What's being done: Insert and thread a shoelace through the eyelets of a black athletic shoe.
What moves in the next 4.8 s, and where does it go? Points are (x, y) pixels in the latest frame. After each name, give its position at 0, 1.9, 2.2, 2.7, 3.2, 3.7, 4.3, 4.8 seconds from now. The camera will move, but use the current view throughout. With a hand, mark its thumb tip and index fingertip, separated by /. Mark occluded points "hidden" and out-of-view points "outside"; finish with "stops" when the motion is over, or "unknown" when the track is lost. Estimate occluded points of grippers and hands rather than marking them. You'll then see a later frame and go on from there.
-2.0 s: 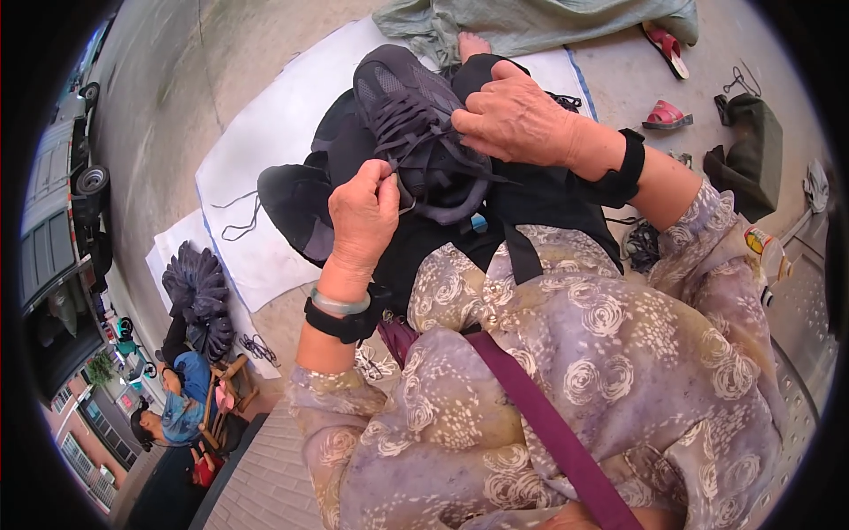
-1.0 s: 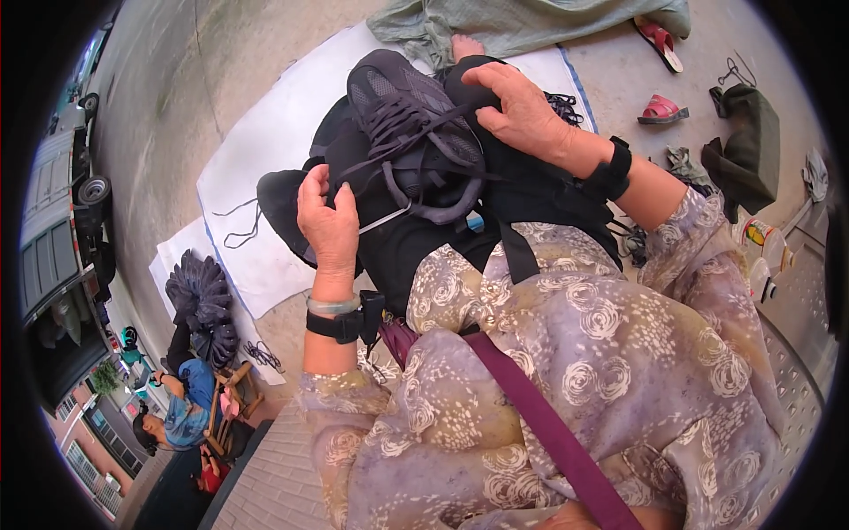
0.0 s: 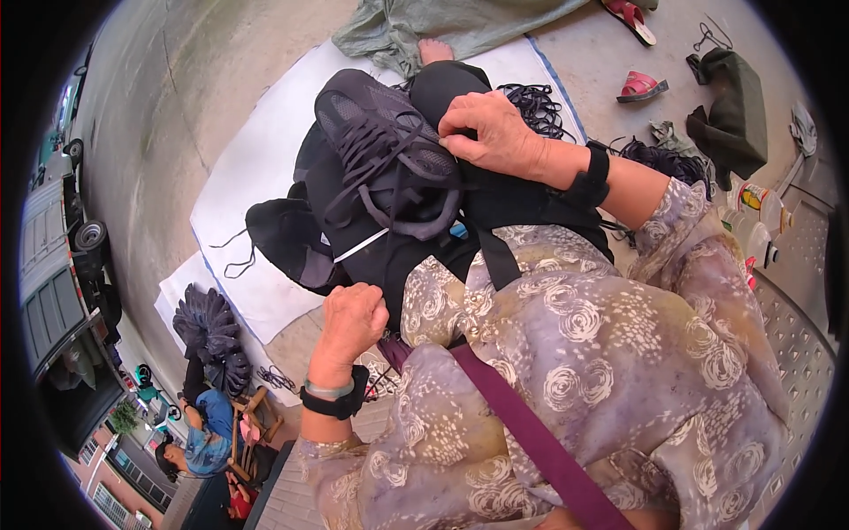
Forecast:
left hand: (379, 300)/(371, 306) (356, 199)/(355, 192) (366, 198)/(354, 193) (377, 183)/(363, 180) (366, 180)/(355, 178) (363, 181)/(351, 181) (367, 183)/(360, 175) (350, 205)/(346, 198)
right hand: (452, 139)/(450, 135) (515, 173)/(524, 166) (474, 165)/(462, 143) (407, 176)/(394, 159) (383, 144)/(392, 135) (378, 148)/(392, 134) (395, 173)/(400, 162) (424, 132)/(441, 128)

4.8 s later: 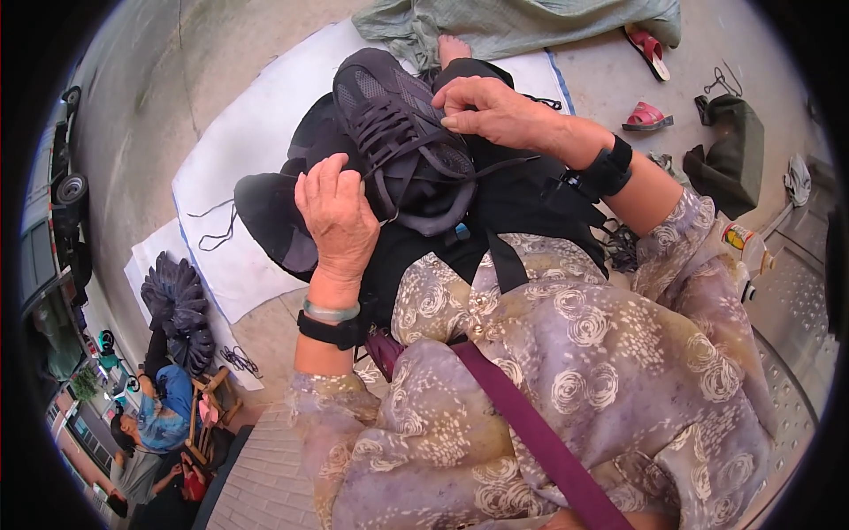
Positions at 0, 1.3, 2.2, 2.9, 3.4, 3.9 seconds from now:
left hand: (357, 185)/(355, 177) (314, 209)/(312, 202) (286, 258)/(291, 267) (346, 203)/(359, 217) (344, 184)/(349, 187) (345, 184)/(348, 180)
right hand: (446, 123)/(464, 123) (506, 126)/(494, 112) (505, 132)/(511, 125) (509, 132)/(515, 149) (436, 131)/(434, 132) (431, 138)/(436, 131)

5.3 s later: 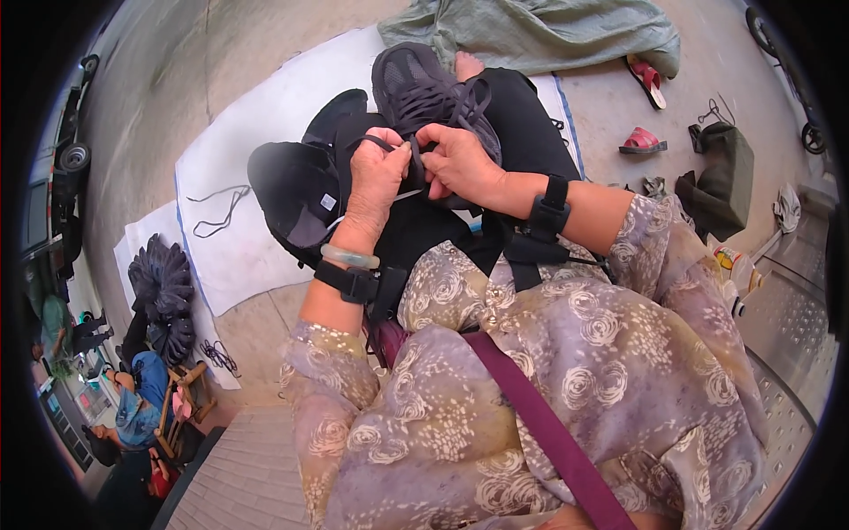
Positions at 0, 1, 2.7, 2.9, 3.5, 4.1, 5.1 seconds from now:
black mesh shoe upper: (428, 113) (425, 114) (439, 115) (425, 123) (446, 108) (417, 116) (441, 206)
black mesh shoe upper: (295, 193) (295, 193) (301, 188) (266, 201) (336, 161) (343, 164) (417, 119)
left hand: (411, 142)/(404, 140) (428, 151)/(428, 144) (299, 229)/(302, 240) (244, 238)/(244, 244) (309, 222)/(304, 221) (356, 250)/(338, 230) (399, 167)/(377, 172)
right hand: (428, 159)/(417, 153) (465, 141)/(485, 130) (486, 143)/(485, 122) (486, 118)/(497, 126) (489, 126)/(484, 105) (468, 137)/(462, 113) (472, 145)/(475, 134)

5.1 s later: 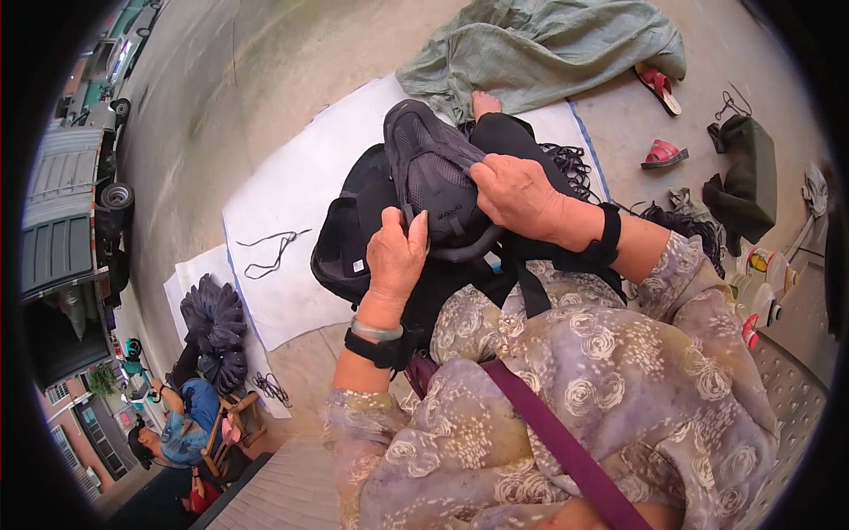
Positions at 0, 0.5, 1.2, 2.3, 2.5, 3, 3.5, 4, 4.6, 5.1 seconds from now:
black mesh shoe upper: (432, 175) (432, 178) (425, 266) (402, 188) stops
dark flat shoelace: hidden hidden (575, 177) (587, 140) (524, 108) (483, 161) (451, 170) (455, 143) (484, 165) (445, 178)
left hand: (423, 218)/(405, 223) (433, 221)/(410, 187) (438, 317)/(392, 252) (552, 211)/(550, 189) (447, 212)/(446, 208) (456, 172)/(453, 169) (362, 205)/(368, 204) (415, 175)/(418, 173) (409, 214)/(406, 218) (438, 188)/(429, 181)
right hand: (484, 193)/(484, 183) (484, 197)/(480, 192) (579, 186)/(572, 181) (655, 92)/(645, 75) (627, 38)/(615, 21) (481, 130)/(468, 129) (558, 121)/(565, 122) (497, 121)/(498, 131) (563, 123)/(565, 122) (457, 179)/(452, 177)

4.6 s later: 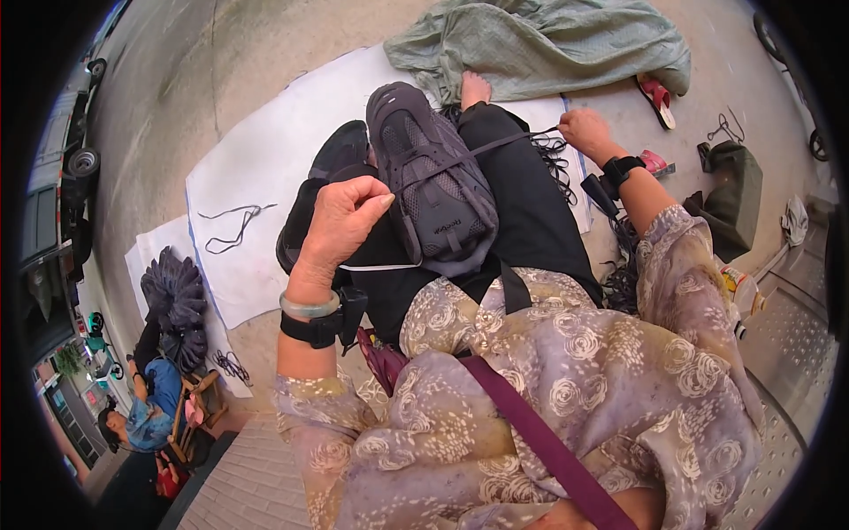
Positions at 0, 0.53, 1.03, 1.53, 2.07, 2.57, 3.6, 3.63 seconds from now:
black mesh shoe upper: (428, 175) (428, 175) (430, 176) (432, 179) (436, 178) (442, 181) (441, 156) (441, 158)
dark flat shoelace: (471, 155) (433, 166) (419, 158) (420, 159) (423, 157) (421, 169) (435, 129) (429, 129)
left hand: (391, 201)/(387, 204) (424, 176)/(416, 168) (411, 177)/(403, 170) (415, 178)/(407, 168) unknown
right hand: (553, 120)/(555, 119) (447, 169)/(440, 166) (442, 156)/(440, 154) (443, 155)/(445, 155) (444, 157)/(452, 159) (441, 166)/(448, 163) (458, 123)/(462, 120) (456, 122)/(461, 119)

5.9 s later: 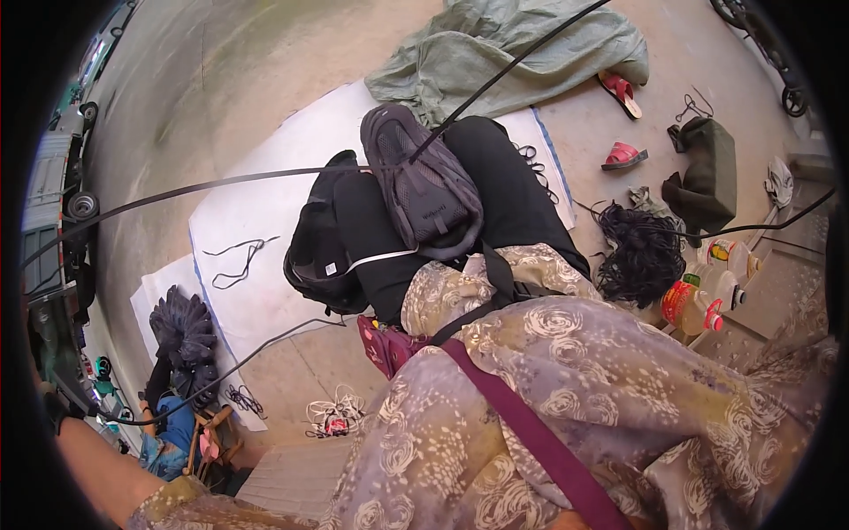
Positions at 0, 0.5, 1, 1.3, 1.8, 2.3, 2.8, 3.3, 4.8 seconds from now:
dark flat shoelace: hidden hidden (410, 168) (411, 161) (406, 165) (403, 167) (403, 169) (374, 175) (370, 166)

